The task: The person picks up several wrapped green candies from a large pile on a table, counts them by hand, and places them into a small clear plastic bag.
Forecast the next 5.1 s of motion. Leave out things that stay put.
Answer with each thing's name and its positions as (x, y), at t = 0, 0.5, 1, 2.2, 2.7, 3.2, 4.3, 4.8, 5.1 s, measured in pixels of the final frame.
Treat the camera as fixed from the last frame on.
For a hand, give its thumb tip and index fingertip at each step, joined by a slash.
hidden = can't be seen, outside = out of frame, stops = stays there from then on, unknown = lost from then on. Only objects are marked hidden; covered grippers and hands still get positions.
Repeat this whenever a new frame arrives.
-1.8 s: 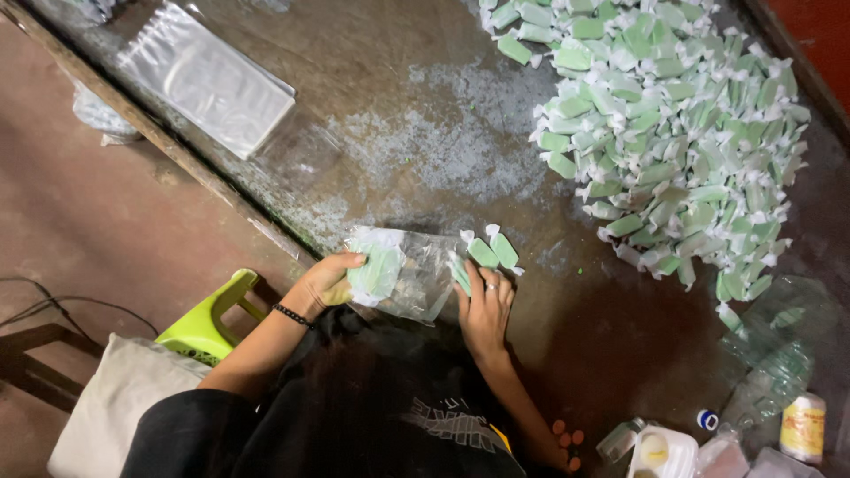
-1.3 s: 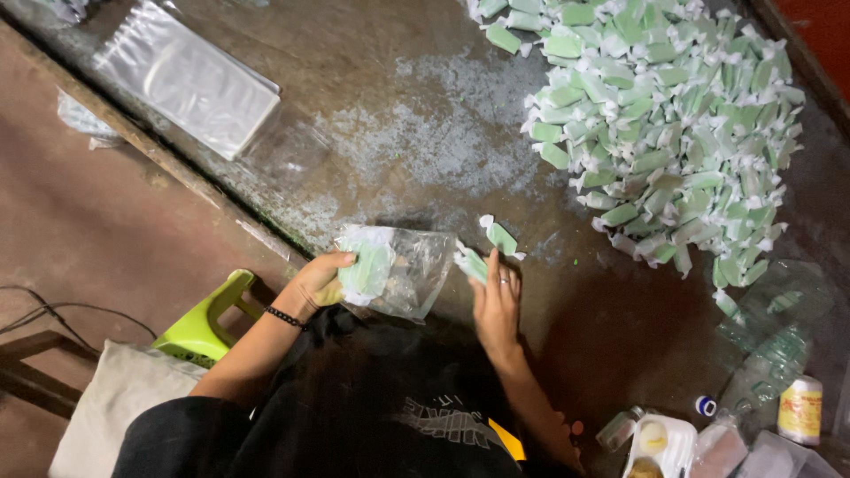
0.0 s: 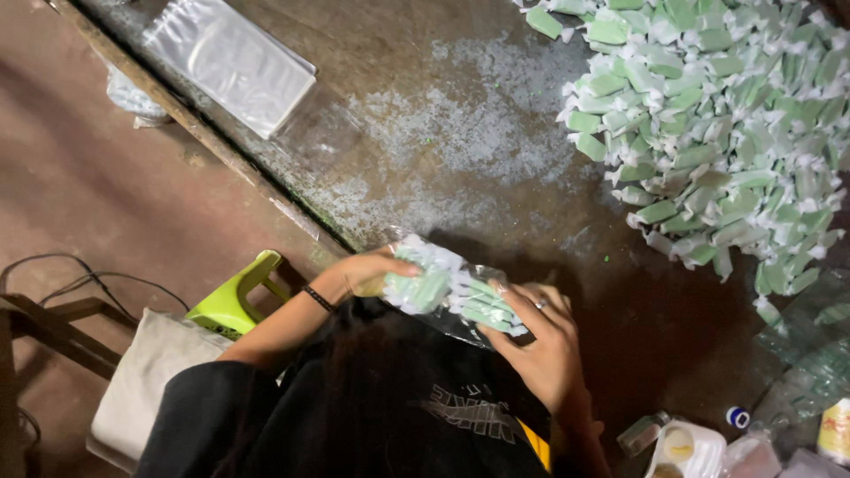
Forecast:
clear plastic candy bag: (445, 288) (476, 335) (489, 329) (507, 300) (504, 297) (537, 245) (359, 178) outside outside
bunch of wrapped green candies: (486, 305) (498, 367) (513, 344) hidden hidden hidden hidden hidden hidden
left hand: (415, 272)/(427, 265) (467, 324)/(475, 306) (465, 306)/(479, 297) (509, 290)/(538, 266) (535, 258)/(524, 270) (523, 260)/(520, 257) (360, 124)/(349, 144) outside outside
right hand: (484, 319)/(497, 291) (508, 390)/(484, 345) (544, 353)/(542, 319) (528, 295)/(525, 291) (538, 275)/(529, 285) (550, 280)/(554, 287) (462, 240)/(449, 248) (456, 235)/(440, 238) (448, 245)/(429, 244)

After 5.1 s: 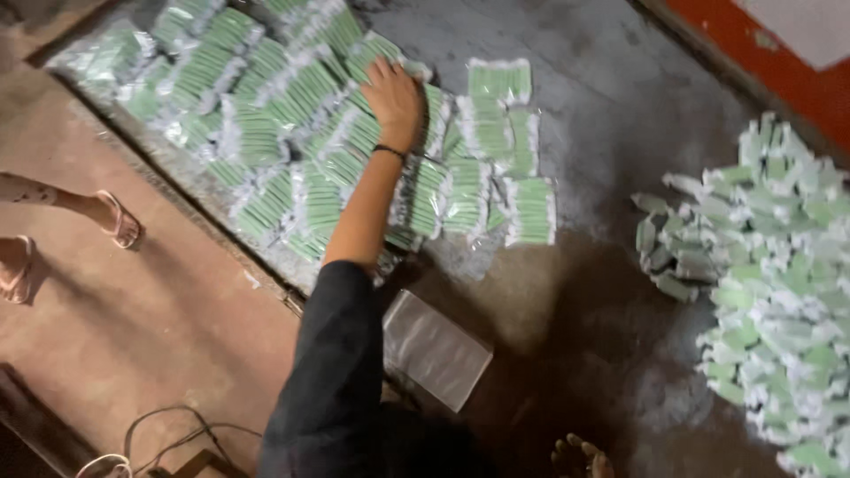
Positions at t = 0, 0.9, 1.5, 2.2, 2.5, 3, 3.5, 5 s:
clear plastic candy bag: hidden (625, 455) (531, 426) (561, 425) (561, 435) (558, 447) (555, 440) (645, 398)
bunch of wrapped green candies: hidden hidden hidden outside outside outside (685, 460) (645, 438)
left hand: (419, 68)/(395, 65) (639, 463)/(641, 464) (524, 417)/(519, 436) (538, 437)/(532, 433) (542, 438)/(537, 436) (524, 442)/(517, 458) (541, 445)/(540, 444) (635, 403)/(641, 395)
right hand: (599, 443)/(574, 434) (646, 464)/(644, 465) (691, 370)/(715, 356) outside outside outside (675, 472)/(692, 466) (644, 452)/(657, 429)

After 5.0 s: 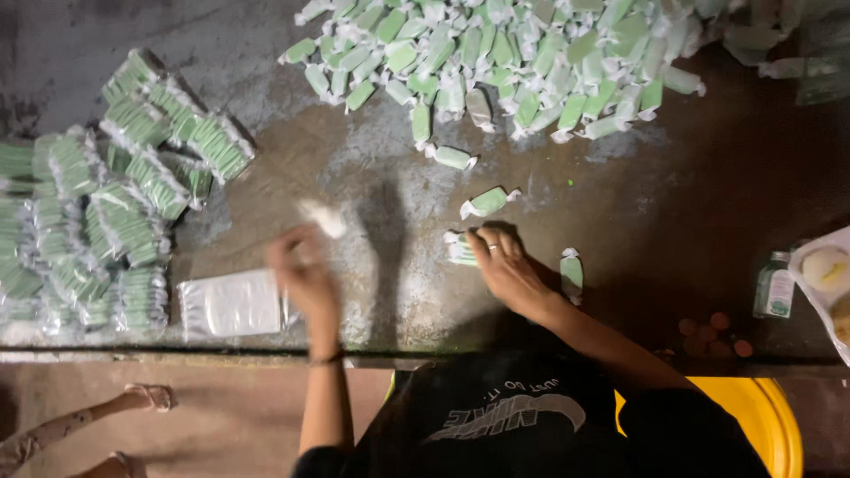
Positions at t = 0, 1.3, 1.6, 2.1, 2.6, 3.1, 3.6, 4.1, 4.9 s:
clear plastic candy bag: (316, 226) (385, 222) (394, 225) (399, 236) (433, 256) (462, 270) (472, 279) (484, 293) (489, 290)
bunch of wrapped green candies: (465, 248) (473, 257) (455, 274) (458, 268) (442, 268) (450, 269) (458, 273) (468, 300) (462, 296)
left hand: (310, 236)/(305, 226) (429, 254)/(436, 248) (438, 258)/(443, 243) (439, 276)/(445, 252) (473, 323)/(487, 309) (475, 281)/(465, 276) (455, 272)/(458, 284) (461, 277)/(475, 280) (447, 276)/(471, 255)
right hand: (482, 259)/(466, 233) (471, 269)/(481, 244) (457, 287)/(458, 263) (465, 283)/(459, 261) (466, 289)/(459, 271) (455, 285)/(463, 266) (467, 287)/(470, 261) (481, 311)/(457, 277) (473, 295)/(472, 283)

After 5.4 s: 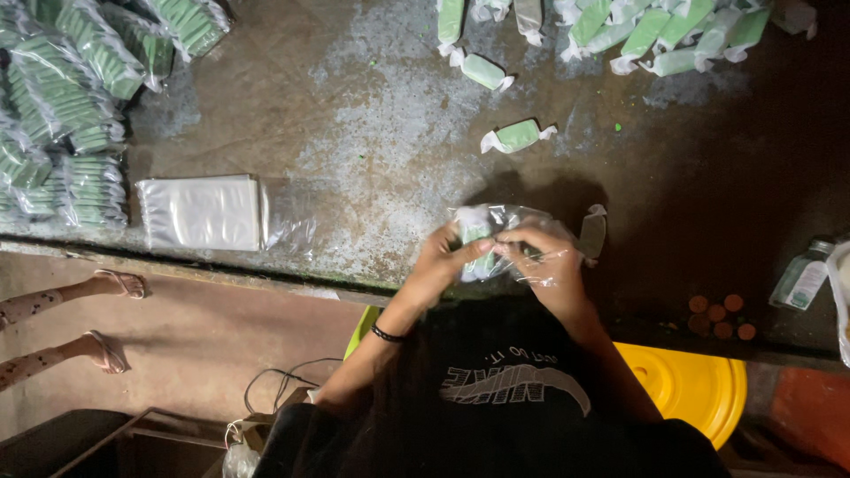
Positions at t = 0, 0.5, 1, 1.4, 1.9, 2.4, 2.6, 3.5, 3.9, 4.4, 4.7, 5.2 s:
clear plastic candy bag: (505, 243) (462, 236) (319, 253) (315, 267) (313, 270) (314, 266) (314, 265) (358, 258) (390, 212) (393, 282) (416, 284) (444, 293)
bunch of wrapped green candies: (477, 244) (440, 246) (340, 272) (334, 278) (332, 281) (334, 276) (331, 275) (356, 275) (372, 237) (375, 289) (394, 289) (412, 302)
bunch of wrapped green candies: hidden (516, 240) (573, 236) (578, 239) (579, 245) (594, 189) (538, 188) (475, 91) (444, 212) (446, 272) (450, 282) (465, 288)
wrapped green candy: (594, 234) (594, 231) (595, 229) (584, 231) (592, 235) (602, 182) hidden hidden hidden hidden hidden hidden
left hand: (489, 240)/(491, 224) (448, 223)/(461, 212) (322, 255)/(366, 215) (314, 267)/(350, 225) (313, 268)/(350, 220) (311, 265)/(352, 219) (309, 264)/(349, 218) (338, 247)/(367, 229) (356, 235)/(368, 226) (392, 283)/(393, 245) (417, 294)/(418, 246) (445, 312)/(443, 285)
right hand: (495, 245)/(500, 238) (545, 225)/(550, 215) (565, 246)/(576, 244) (608, 238)/(618, 208) (582, 266)/(587, 248) (595, 203)/(591, 190) (544, 191)/(537, 173) (484, 108)/(487, 76) (451, 224)/(449, 183) (452, 287)/(437, 249) (457, 302)/(436, 268) (472, 308)/(456, 261)

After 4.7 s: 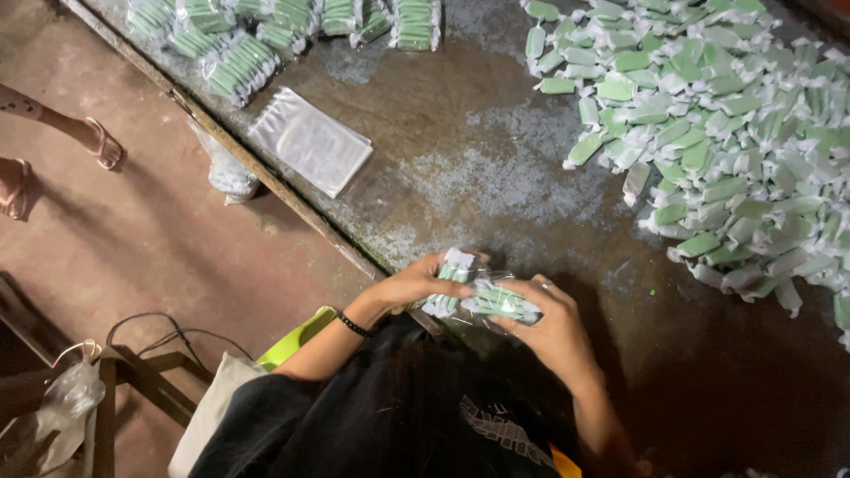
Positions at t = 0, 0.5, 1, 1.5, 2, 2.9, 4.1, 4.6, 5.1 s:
clear plastic candy bag: (471, 288) (494, 306) (502, 301) (510, 306) (522, 299) (504, 302) (518, 291) (522, 289) (489, 271)
bunch of wrapped green candies: (450, 281) (469, 297) hidden hidden hidden hidden hidden hidden hidden
bunch of wrapped green candies: (502, 301) (510, 313) (509, 306) (514, 310) (528, 301) hidden hidden hidden hidden
left hand: (472, 294)/(486, 263) (496, 317)/(499, 299) (511, 312)/(518, 287) (508, 299)/(525, 270) (511, 303)/(522, 261) (518, 277)/(524, 255) (512, 298)/(519, 278) (501, 278)/(522, 270) (469, 263)/(476, 266)
right hand: (494, 321)/(499, 285) (506, 332)/(513, 290) (531, 321)/(526, 277) (545, 315)/(537, 287) (556, 304)/(548, 274) (531, 309)/(526, 284) (535, 304)/(546, 283) (543, 308)/(545, 296) (597, 234)/(599, 225)

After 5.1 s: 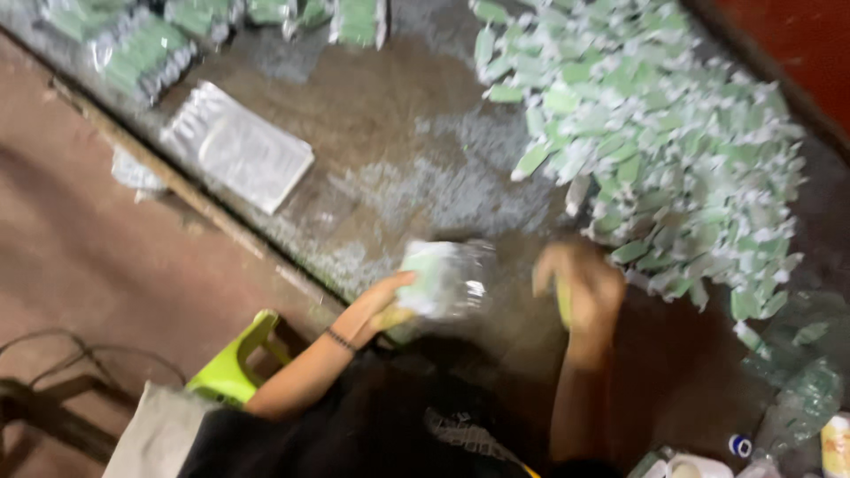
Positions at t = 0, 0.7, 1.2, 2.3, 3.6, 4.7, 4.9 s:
clear plastic candy bag: (442, 278) (305, 262) (302, 257) (311, 263) (395, 271) (474, 342) (477, 347)
bunch of wrapped green candies: hidden (523, 253) (535, 256) (540, 246) (469, 281) (496, 352) (499, 360)
left hand: (423, 270)/(429, 271) (335, 242)/(356, 240) (306, 238)/(336, 217) (313, 260)/(343, 239) (371, 273)/(384, 254) (448, 334)/(464, 315) (453, 335)/(469, 313)
right hand: (550, 246)/(551, 237) (532, 274)/(528, 264) (528, 259)/(532, 255) (532, 248)/(550, 234) (460, 297)/(483, 271) (516, 369)/(501, 322) (523, 366)/(505, 329)

